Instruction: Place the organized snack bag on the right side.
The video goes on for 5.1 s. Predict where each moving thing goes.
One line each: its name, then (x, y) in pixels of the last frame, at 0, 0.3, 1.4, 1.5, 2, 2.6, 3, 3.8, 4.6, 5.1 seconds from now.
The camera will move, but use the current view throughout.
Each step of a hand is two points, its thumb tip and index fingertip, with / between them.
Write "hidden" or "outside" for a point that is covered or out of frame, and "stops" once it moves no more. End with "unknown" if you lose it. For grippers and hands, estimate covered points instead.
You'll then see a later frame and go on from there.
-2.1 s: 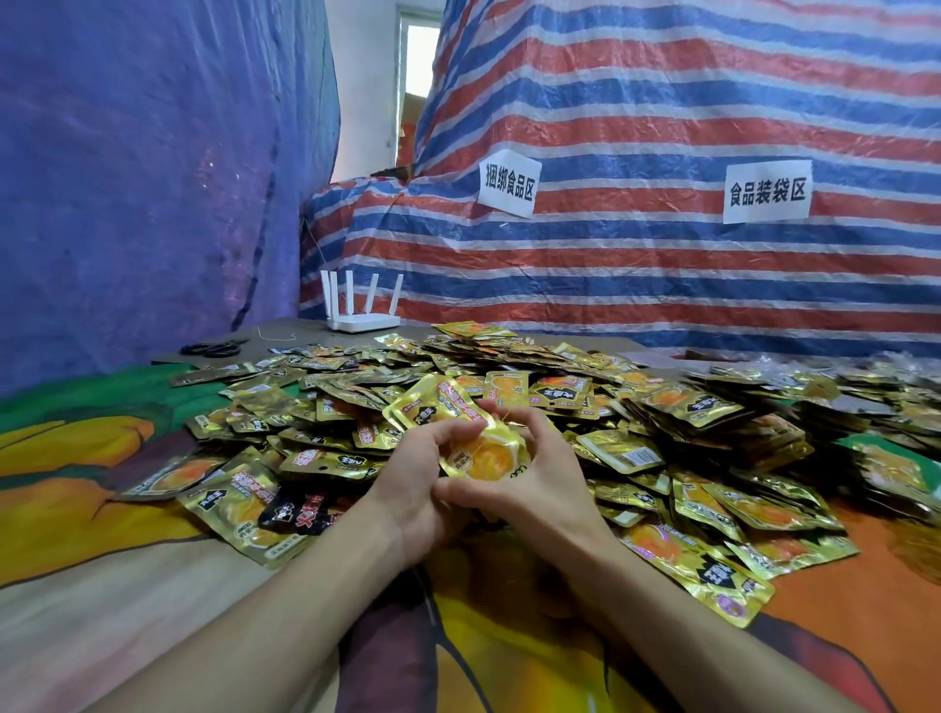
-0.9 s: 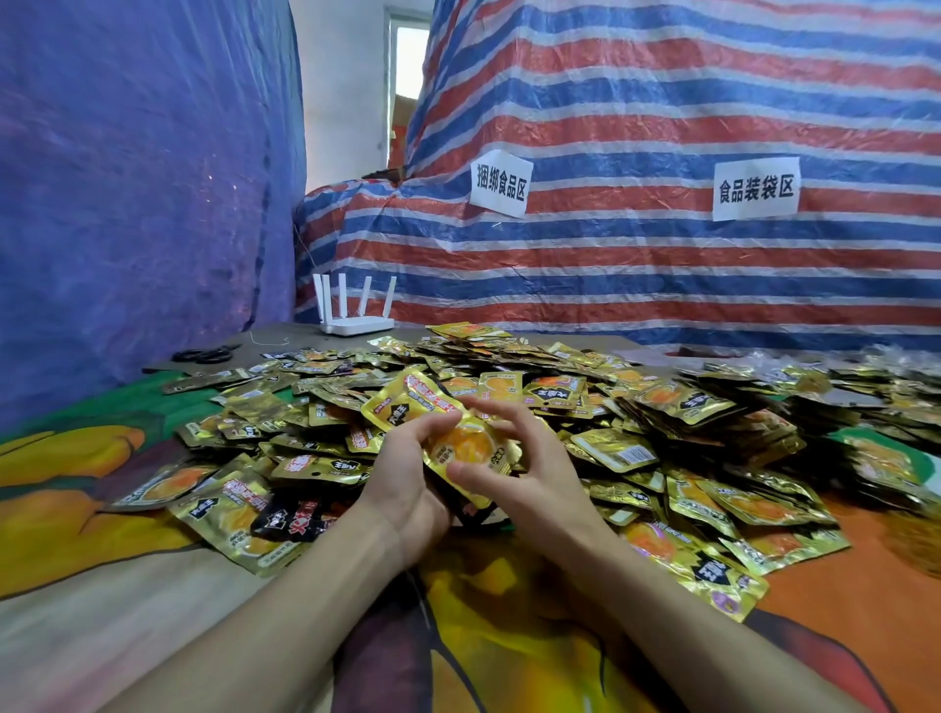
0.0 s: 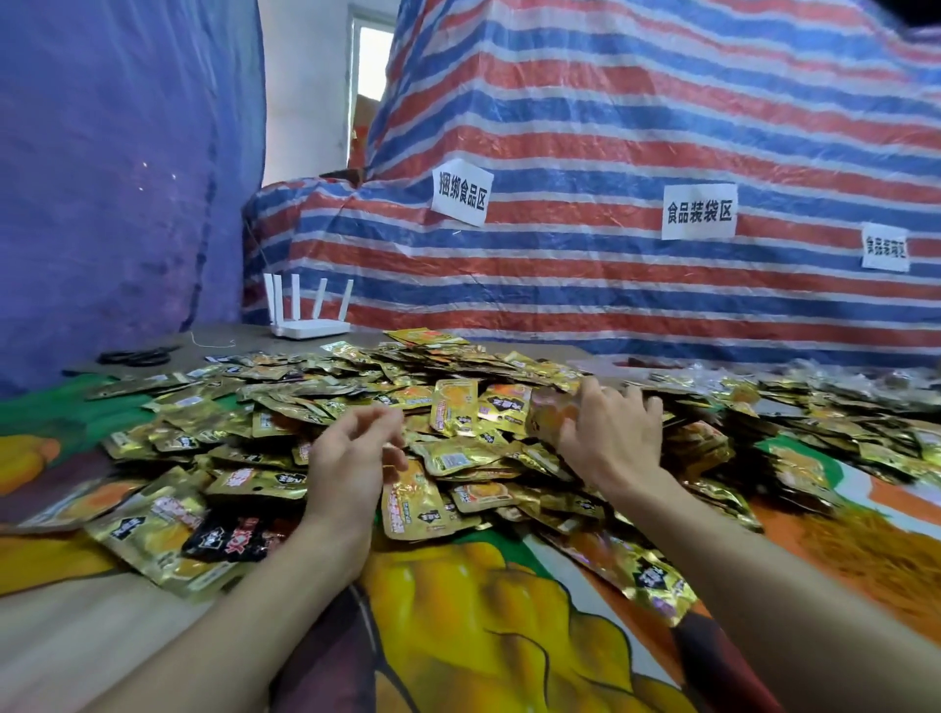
bundle of gold snack bags: (556, 416) (546, 429) (565, 447) stops
bundle of gold snack bags with purple trim: hidden hidden hidden hidden hidden (330, 411) (338, 449) (373, 516) (381, 515) (386, 447)
left hand: (401, 413)/(401, 419) (414, 427)/(425, 416) (320, 412)/(334, 401) (338, 452)/(347, 421) (336, 436)/(357, 415) (293, 344)/(291, 340) (307, 368)/(330, 397) (408, 465)/(389, 445) (409, 478)/(386, 449) (374, 377)/(360, 393)
right hand: (572, 415)/(584, 397) (536, 430)/(552, 401) (399, 490)/(410, 477) (394, 495)/(406, 477) (440, 449)/(427, 439) (490, 382)/(497, 379) (459, 395)/(445, 414) (426, 449)/(430, 429) (438, 423)/(447, 409) (429, 397)/(397, 393)

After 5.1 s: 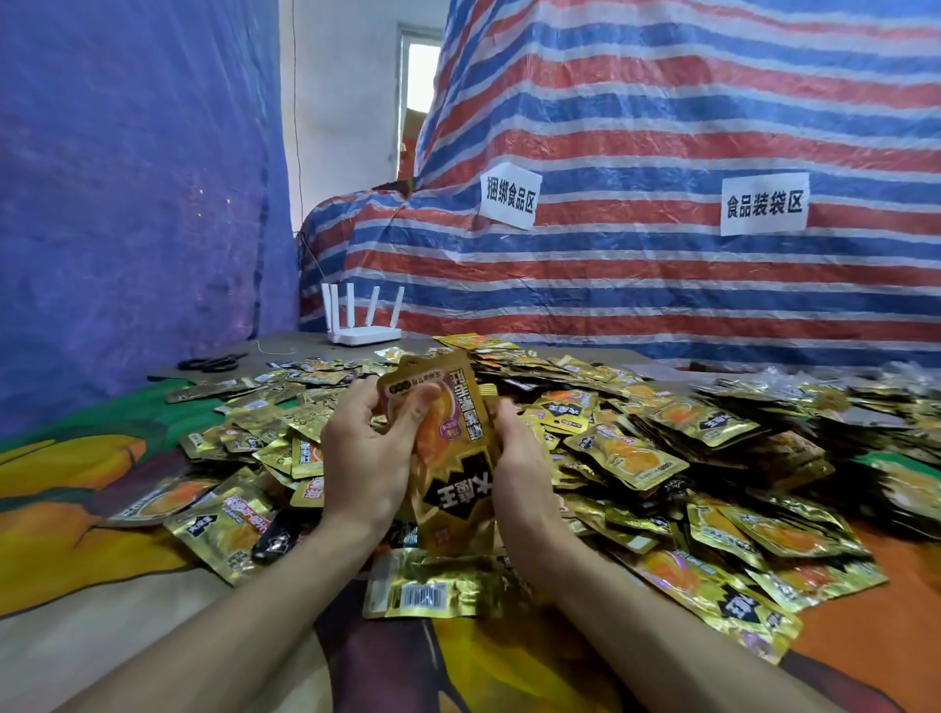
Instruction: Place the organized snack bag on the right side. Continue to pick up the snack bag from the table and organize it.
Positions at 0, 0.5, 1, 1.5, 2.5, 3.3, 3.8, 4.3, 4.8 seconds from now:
bundle of gold snack bags with purple trim: (444, 453) (466, 456) (471, 459) (506, 430) (487, 479) (492, 482) (481, 483) (479, 480) (418, 444)
left hand: (432, 380)/(418, 397) (474, 460)/(467, 417) (489, 476)/(483, 439) (539, 449)/(545, 429) (520, 476)/(525, 471) (520, 463)/(540, 452) (498, 474)/(521, 475) (493, 464)/(533, 461) (437, 425)/(469, 415)
right hand: (487, 401)/(453, 397) (476, 472)/(462, 423) (480, 456)/(458, 423) (738, 489)/(714, 480) unknown

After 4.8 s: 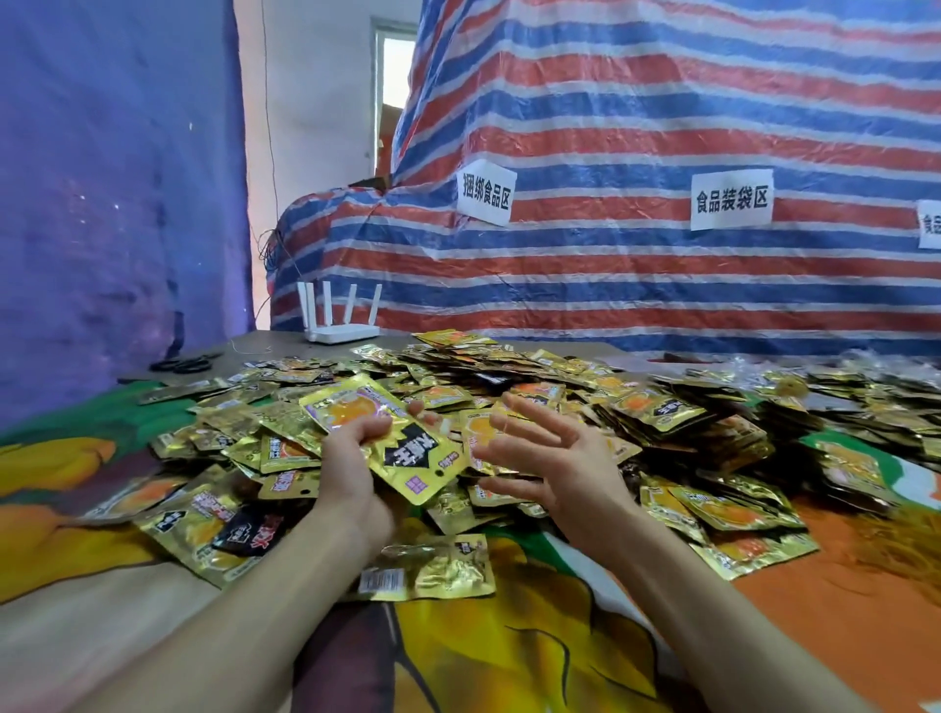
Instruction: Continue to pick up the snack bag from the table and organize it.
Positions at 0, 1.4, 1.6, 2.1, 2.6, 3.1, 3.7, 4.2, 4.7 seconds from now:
bundle of gold snack bags with purple trim: (382, 437) (464, 434) (557, 407) (584, 413) (608, 419) stops
bundle of gold snack bags: hidden hidden hidden hidden hidden hidden (342, 421) (409, 406) (316, 406)
left hand: (401, 418)/(431, 408) (469, 412)/(493, 417) (434, 408)/(457, 420) (431, 422)/(446, 417) (323, 498)/(348, 421) (357, 487)/(372, 458) (293, 424)/(316, 435) (336, 477)/(348, 478) (300, 378)/(258, 329)
right hand: (488, 452)/(496, 399) (483, 431)/(496, 412) (564, 389)/(576, 381) (538, 391)/(556, 389) (419, 464)/(411, 404) (434, 433)/(419, 419) (432, 414)/(415, 394) (415, 424)/(429, 407) (453, 364)/(469, 352)

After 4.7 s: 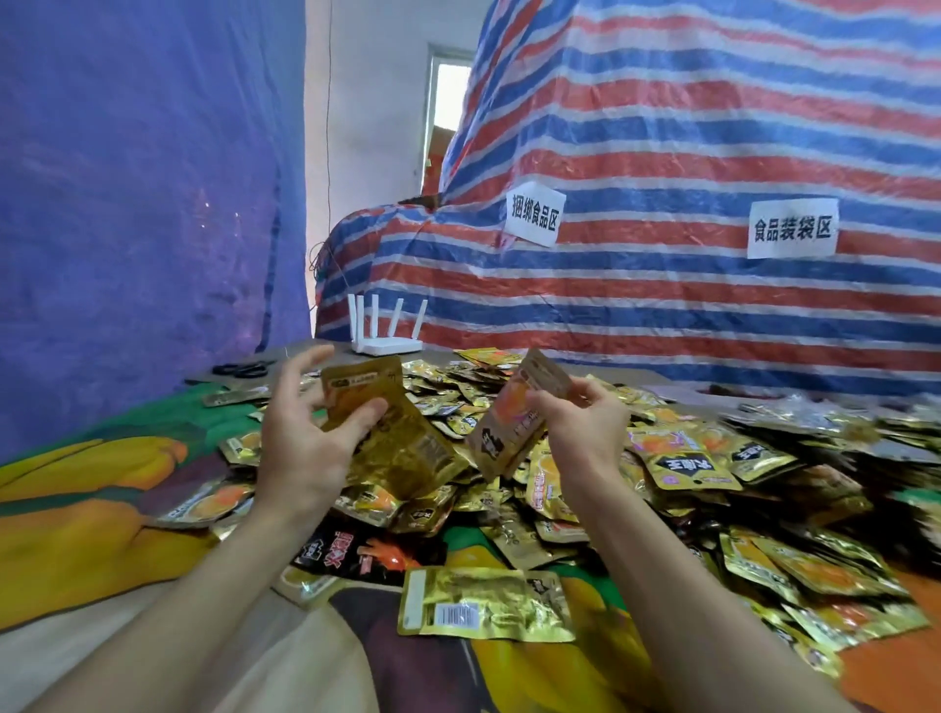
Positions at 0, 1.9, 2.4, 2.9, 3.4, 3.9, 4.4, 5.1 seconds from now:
bundle of gold snack bags: (394, 426) (553, 496) (537, 495) (519, 482) (495, 471) (497, 473) (440, 442) (471, 447)
left hand: (385, 398)/(349, 348) (579, 526)/(572, 503) (570, 517)/(569, 484) (553, 503)/(554, 474) (529, 477)/(530, 467) (520, 476)/(525, 461) (474, 428)/(475, 424) (522, 444)/(501, 465)
right hand: (526, 391)/(543, 380) (827, 535)/(822, 527) (923, 604)/(939, 601) (551, 438)/(544, 452) (556, 468)/(554, 478) (611, 456)/(605, 462) (542, 478)/(548, 427) (489, 495)/(529, 411)

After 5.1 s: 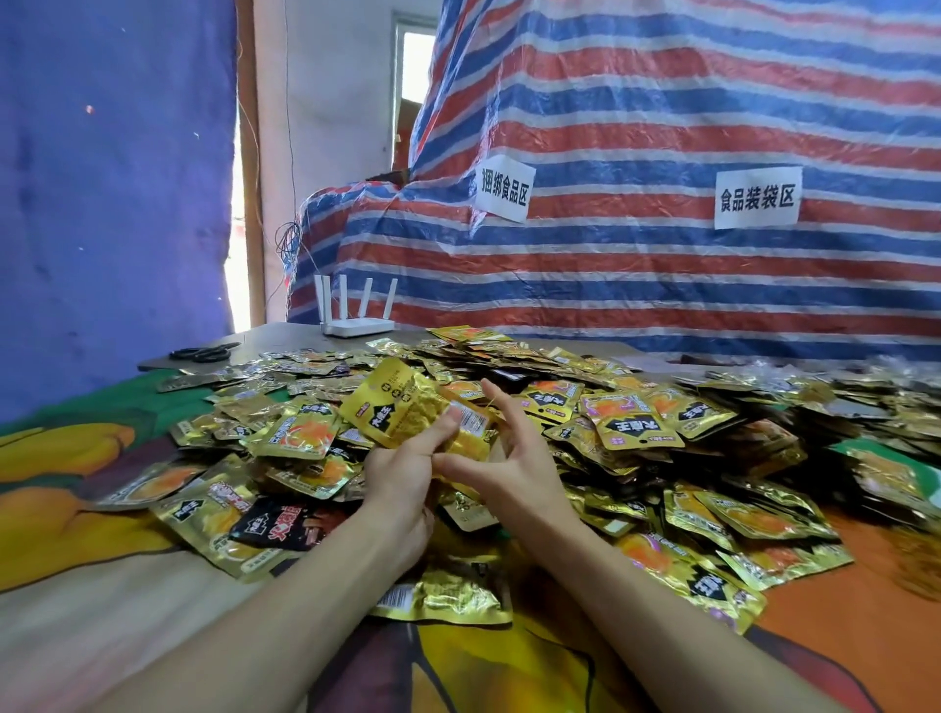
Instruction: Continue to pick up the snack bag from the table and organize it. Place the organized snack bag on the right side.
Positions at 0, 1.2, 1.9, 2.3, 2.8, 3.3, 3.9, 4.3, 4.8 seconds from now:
bundle of gold snack bags: (419, 416) (447, 430) (613, 407) (629, 407) stops
bundle of gold snack bags: hidden hidden hidden hidden (330, 432) (316, 391) (345, 408) (326, 386) (408, 428)
left hand: (467, 410)/(452, 434) (479, 418)/(486, 420) (496, 439)/(507, 445) (410, 430)/(428, 404) (326, 462)/(333, 417) (290, 381)/(287, 405) (324, 384)/(317, 421) (307, 389)/(308, 385) (390, 412)/(366, 378)
right hand: (432, 461)/(476, 378) (479, 437)/(479, 416) (590, 417)/(600, 410) (468, 460)/(476, 420) (435, 446)/(418, 414) (433, 449)/(418, 429) (461, 373)/(455, 367) (497, 348)/(489, 346) (459, 406)/(444, 399)

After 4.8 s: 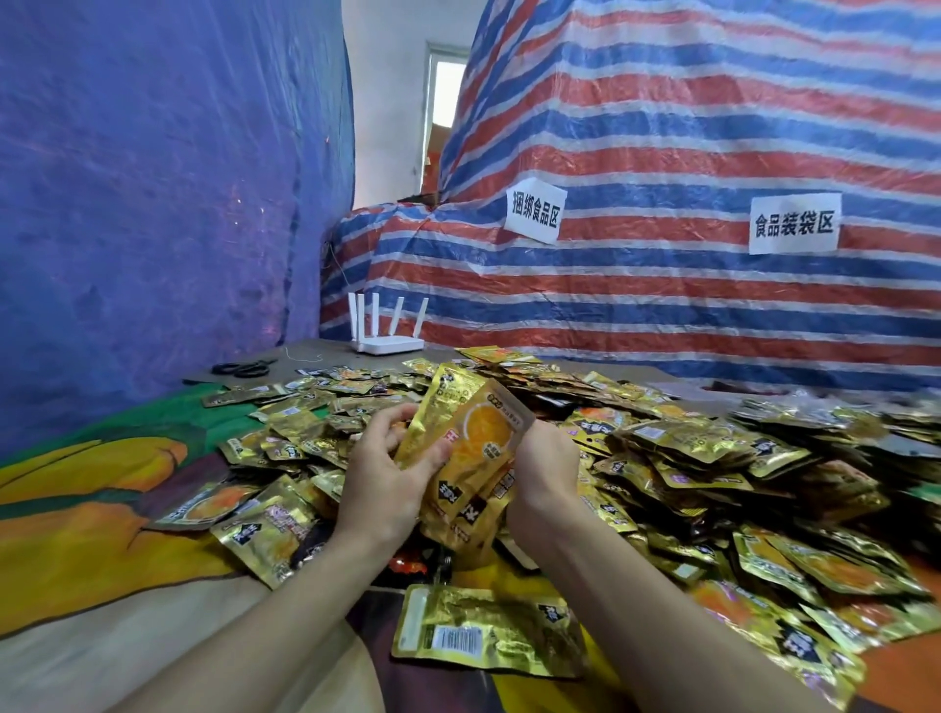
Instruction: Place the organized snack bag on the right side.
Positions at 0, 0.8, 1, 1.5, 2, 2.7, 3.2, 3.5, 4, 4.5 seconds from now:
bundle of gold snack bags: (465, 456) (482, 486) (492, 482) (527, 489) (542, 499) (510, 493) (500, 483) (497, 483) (436, 443) (502, 446)
left hand: (450, 439)/(425, 404) (511, 503)/(499, 452) (519, 500)/(520, 489) (545, 514)/(543, 465) (578, 529)/(562, 472) (549, 504)/(559, 460) (529, 480)/(547, 455) (527, 474)/(547, 445) (449, 422)/(475, 415) (533, 441)/(533, 462)
right hand: (515, 435)/(501, 427) (498, 403)/(484, 430) (503, 412)/(491, 429) (645, 439)/(644, 456) outside (661, 460)/(661, 473) (564, 461)/(559, 475) (625, 448)/(618, 439) (522, 505)/(530, 431) (504, 505)/(531, 408)

